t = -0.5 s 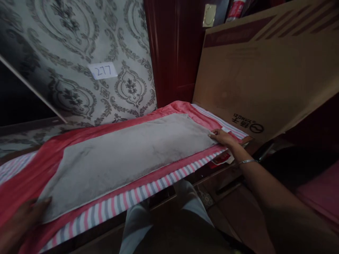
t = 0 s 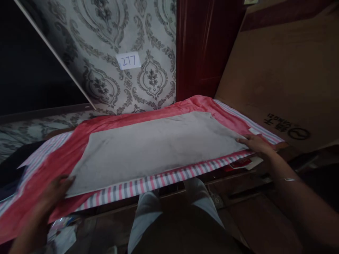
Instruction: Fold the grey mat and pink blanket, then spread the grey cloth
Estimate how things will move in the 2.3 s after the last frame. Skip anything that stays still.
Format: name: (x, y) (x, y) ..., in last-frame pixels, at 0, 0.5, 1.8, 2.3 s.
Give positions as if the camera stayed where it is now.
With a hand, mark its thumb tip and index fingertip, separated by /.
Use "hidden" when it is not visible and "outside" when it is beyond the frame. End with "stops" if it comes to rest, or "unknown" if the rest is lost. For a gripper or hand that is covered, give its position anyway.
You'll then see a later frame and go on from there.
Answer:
grey mat: (156, 148) (159, 149) (175, 146) (175, 146)
right hand: (235, 137)/(237, 138) (226, 136)/(227, 128) (134, 161)/(128, 153) (135, 161)/(128, 153)

